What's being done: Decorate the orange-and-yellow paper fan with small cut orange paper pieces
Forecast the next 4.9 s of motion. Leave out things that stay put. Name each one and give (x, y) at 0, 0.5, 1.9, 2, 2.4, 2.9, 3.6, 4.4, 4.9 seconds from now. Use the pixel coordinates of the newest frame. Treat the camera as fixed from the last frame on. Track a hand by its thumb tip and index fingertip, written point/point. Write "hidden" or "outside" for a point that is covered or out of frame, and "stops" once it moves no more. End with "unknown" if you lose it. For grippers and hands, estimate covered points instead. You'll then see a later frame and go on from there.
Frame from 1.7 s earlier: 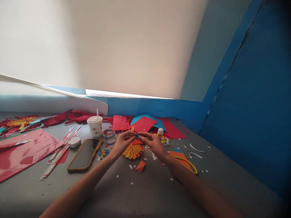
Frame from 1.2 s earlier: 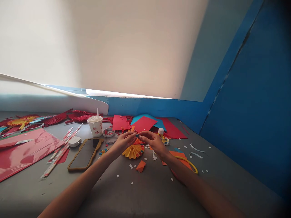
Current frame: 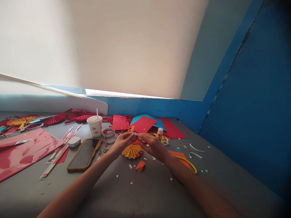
small blue paper piece: (136, 136) (137, 136) (143, 176) stops
thin white tape roll: (110, 139) (110, 139) (110, 139) (111, 139) (113, 139) (118, 127) (132, 131) (129, 138) (112, 137)
left hand: (135, 134)/(138, 134) (135, 134)/(138, 133) (141, 155)/(142, 153) (130, 144)/(131, 142) (114, 140)/(114, 137) (123, 131)/(123, 128) (140, 138)/(136, 130) (139, 136)/(141, 136) (123, 135)/(123, 132)

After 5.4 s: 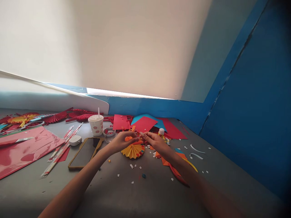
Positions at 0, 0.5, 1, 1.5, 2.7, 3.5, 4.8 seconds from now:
short strip of white tape: (142, 134) (143, 132) (141, 134) (142, 136) (142, 136) (148, 127) (152, 126)
left hand: (140, 139)/(140, 141) (140, 138)/(141, 141) (141, 136)/(143, 140) (141, 137)/(144, 142) (143, 137)/(143, 141) (140, 135)/(141, 140) (143, 176)/(149, 172)
right hand: (141, 136)/(139, 137) (142, 134)/(139, 134) (141, 135)/(139, 133) (141, 136)/(140, 134) (142, 135)/(140, 134) (149, 128)/(143, 136) (154, 127)/(149, 136)

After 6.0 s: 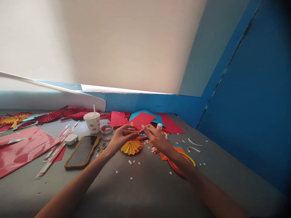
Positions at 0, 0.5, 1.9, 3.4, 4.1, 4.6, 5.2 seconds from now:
short strip of white tape: (143, 127) (142, 128) (138, 131) (141, 127) hidden hidden hidden
left hand: (139, 133)/(137, 128) (138, 133)/(135, 128) (135, 135)/(134, 132) (136, 128)/(131, 127) (139, 133)/(134, 128) stops

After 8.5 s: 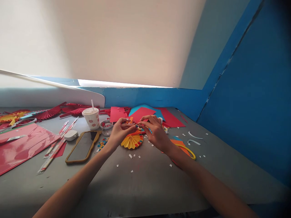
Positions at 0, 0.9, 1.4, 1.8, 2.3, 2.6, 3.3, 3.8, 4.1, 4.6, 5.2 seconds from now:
left hand: (137, 126)/(131, 122) (137, 125)/(131, 121) (137, 125)/(131, 120) (136, 124)/(133, 121) (133, 126)/(134, 125) (135, 127)/(134, 122) (143, 134)/(143, 124) (144, 134)/(144, 125) (144, 134)/(145, 125) (143, 134)/(143, 121) (145, 135)/(148, 125)
right hand: (142, 125)/(137, 125) (142, 126)/(143, 128) (142, 126)/(136, 124) (142, 125)/(138, 125) (145, 127)/(136, 128) (146, 124)/(137, 125) (143, 125)/(139, 123) (143, 125)/(140, 124) (144, 125)/(140, 125) (144, 124)/(142, 120) (147, 124)/(143, 127)

